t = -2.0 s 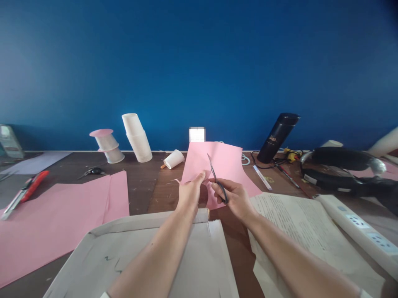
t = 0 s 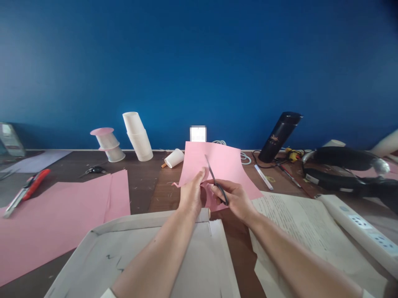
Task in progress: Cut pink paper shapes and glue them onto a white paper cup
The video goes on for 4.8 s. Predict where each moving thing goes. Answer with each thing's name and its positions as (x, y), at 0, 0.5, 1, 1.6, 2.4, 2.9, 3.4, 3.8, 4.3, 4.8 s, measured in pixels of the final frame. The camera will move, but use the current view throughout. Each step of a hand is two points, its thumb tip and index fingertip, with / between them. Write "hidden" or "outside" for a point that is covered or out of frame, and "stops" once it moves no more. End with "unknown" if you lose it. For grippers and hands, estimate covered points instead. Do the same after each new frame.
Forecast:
single white paper cup: (175, 158) (175, 158) (175, 158) (175, 158) (175, 158) (175, 158) (177, 160) (178, 161) (179, 165) hidden

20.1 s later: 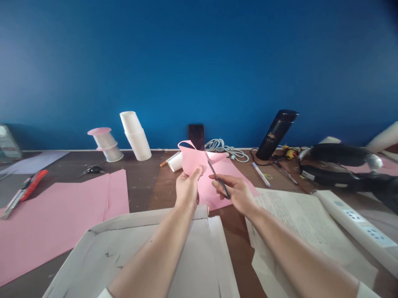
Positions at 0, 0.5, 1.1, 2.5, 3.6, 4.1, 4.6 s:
black-handled scissors: (216, 175) (216, 176) (216, 176) (217, 177) (216, 175) (215, 181) (211, 191)
pink paper sheet: (221, 176) (221, 176) (221, 177) (222, 178) (222, 178) (205, 177) (205, 177)
round pink paper cutout: (194, 163) (193, 162) (193, 161) (195, 162) (197, 164) (173, 159) (183, 165)
left hand: (202, 167)/(202, 169) (201, 165)/(201, 169) (200, 164)/(199, 168) (201, 166)/(201, 166) (204, 168)/(203, 168) (181, 161)/(180, 163) (188, 169)/(188, 173)
right hand: (214, 181)/(209, 176) (213, 181)/(209, 177) (213, 182)/(209, 177) (213, 182)/(210, 178) (214, 181)/(210, 177) (216, 190)/(218, 181) (219, 201)/(217, 195)

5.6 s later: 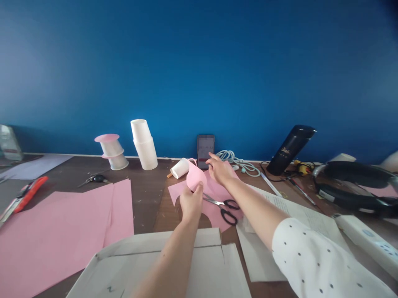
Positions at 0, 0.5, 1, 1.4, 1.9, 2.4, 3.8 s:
black-handled scissors: (220, 204) (220, 204) (220, 204) (220, 204) (220, 204) (221, 206) (231, 193)
round pink paper cutout: (196, 179) (196, 178) (198, 178) (200, 178) (198, 178) (202, 179) (207, 179)
left hand: (201, 183)/(202, 190) (201, 183)/(202, 191) (202, 183)/(202, 188) (204, 184)/(204, 190) (202, 183)/(202, 188) (209, 185)/(205, 192) (217, 185)/(212, 189)
right hand: (210, 166)/(206, 164) (213, 168)/(208, 165) (240, 167)/(239, 165) (276, 171)/(275, 169) (229, 191)/(226, 189) (230, 212)/(227, 205) (234, 199)/(224, 193)

